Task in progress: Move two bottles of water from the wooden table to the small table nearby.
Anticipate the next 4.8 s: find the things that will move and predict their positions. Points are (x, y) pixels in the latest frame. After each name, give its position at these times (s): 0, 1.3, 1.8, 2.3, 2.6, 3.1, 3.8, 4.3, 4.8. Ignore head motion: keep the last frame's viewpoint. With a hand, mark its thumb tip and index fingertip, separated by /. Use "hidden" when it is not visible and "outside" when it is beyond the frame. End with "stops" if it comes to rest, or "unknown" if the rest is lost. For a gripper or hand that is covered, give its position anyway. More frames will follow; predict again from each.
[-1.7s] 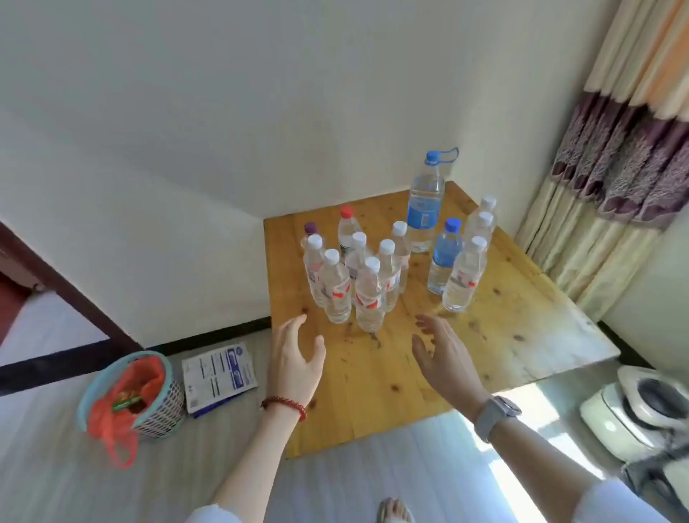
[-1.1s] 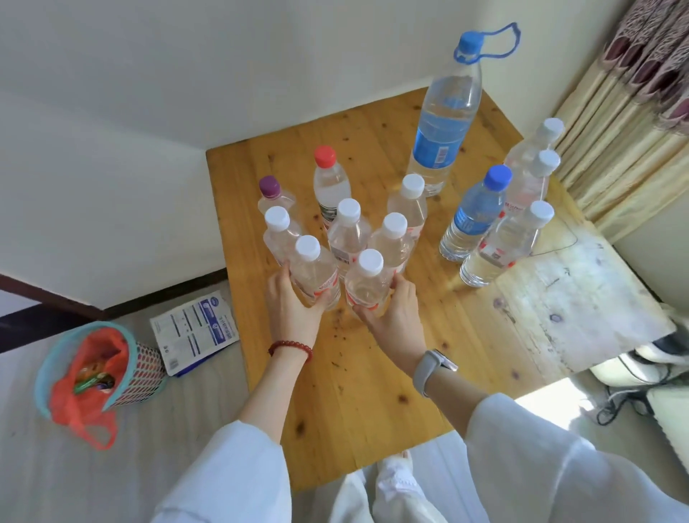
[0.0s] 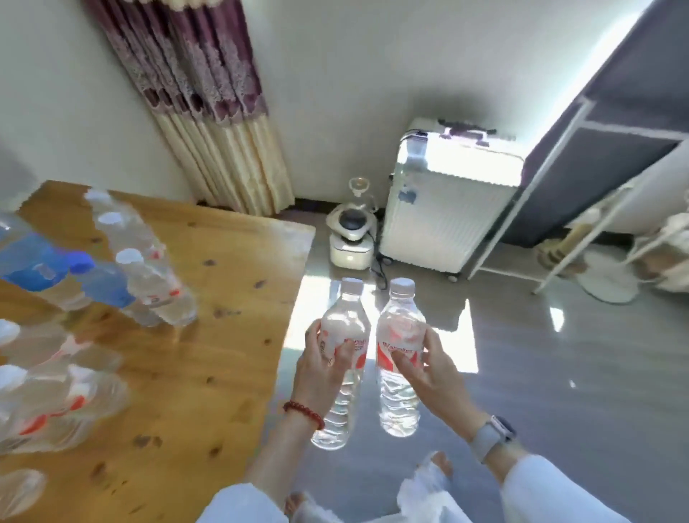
white-capped water bottle with red label: (340, 364) outside outside outside outside outside outside outside outside
white-capped water bottle with red label: (399, 358) outside outside outside outside outside outside outside outside
left hand: (350, 343)/(327, 314) outside outside outside outside outside outside outside outside
right hand: (383, 351)/(398, 330) outside outside outside outside outside outside outside outside

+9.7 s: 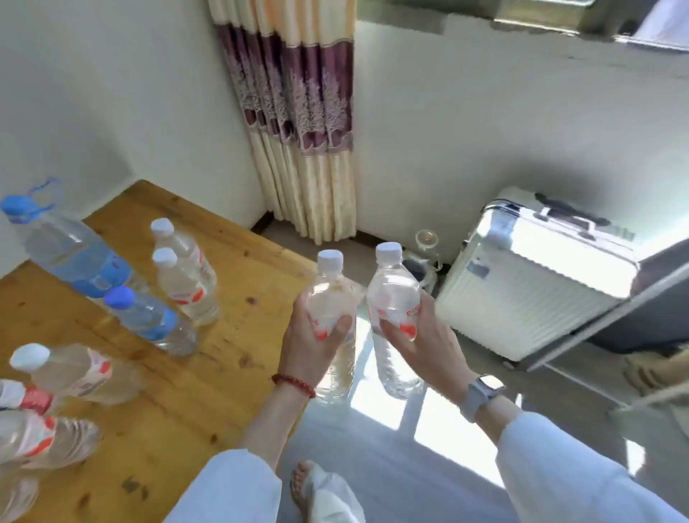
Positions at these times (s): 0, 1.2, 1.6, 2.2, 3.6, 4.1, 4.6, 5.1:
white-capped water bottle with red label: (332, 326) outside hidden hidden hidden hidden hidden hidden
white-capped water bottle with red label: (395, 320) outside hidden hidden hidden hidden hidden hidden
left hand: (344, 318)/(312, 290) outside unknown

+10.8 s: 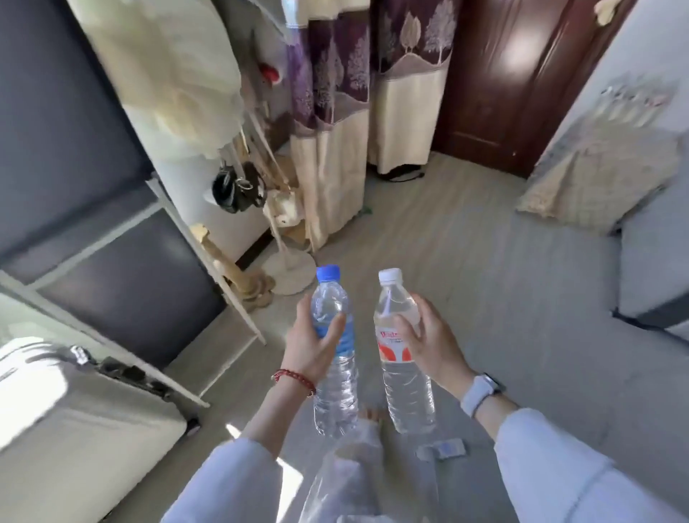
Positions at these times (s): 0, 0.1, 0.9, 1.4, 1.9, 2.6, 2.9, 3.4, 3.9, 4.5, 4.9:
small blue-capped water bottle with blue label: (334, 350) (368, 301) (594, 140) (627, 99) (651, 72) (612, 93) (609, 94) (610, 93) (610, 92) stops
white-capped water bottle with red label: (403, 352) (436, 305) (660, 162) outside outside (637, 97) (629, 98) (630, 94) (626, 93) (632, 87) (632, 87)
left hand: (341, 312)/(319, 294) (380, 263)/(364, 249) (621, 113)/(608, 107) (649, 75)/(637, 74) (666, 63)/(654, 55) (622, 94)/(611, 86) (618, 96)/(609, 88) (613, 95)/(611, 86) (613, 95)/(611, 86) (615, 91)/(606, 80) (609, 43)/(596, 47)
right hand: (392, 315)/(395, 300) (434, 263)/(438, 255) (679, 124)/(682, 135) outside outside (632, 94)/(643, 91) (624, 95)/(633, 94) (626, 88)/(631, 91) (621, 90)/(631, 89) (638, 82)/(641, 80) (623, 49)/(615, 54)

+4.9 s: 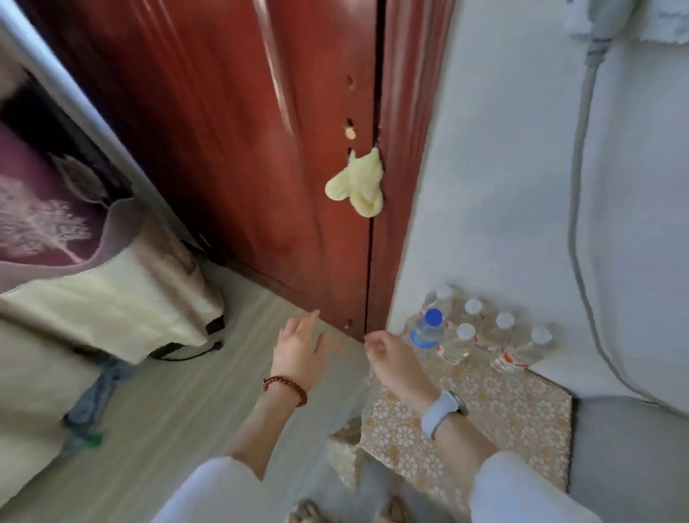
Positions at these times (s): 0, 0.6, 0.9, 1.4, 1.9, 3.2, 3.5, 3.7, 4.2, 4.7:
left hand: (321, 332)/(312, 314) outside unknown
right hand: (361, 343)/(355, 342) outside unknown

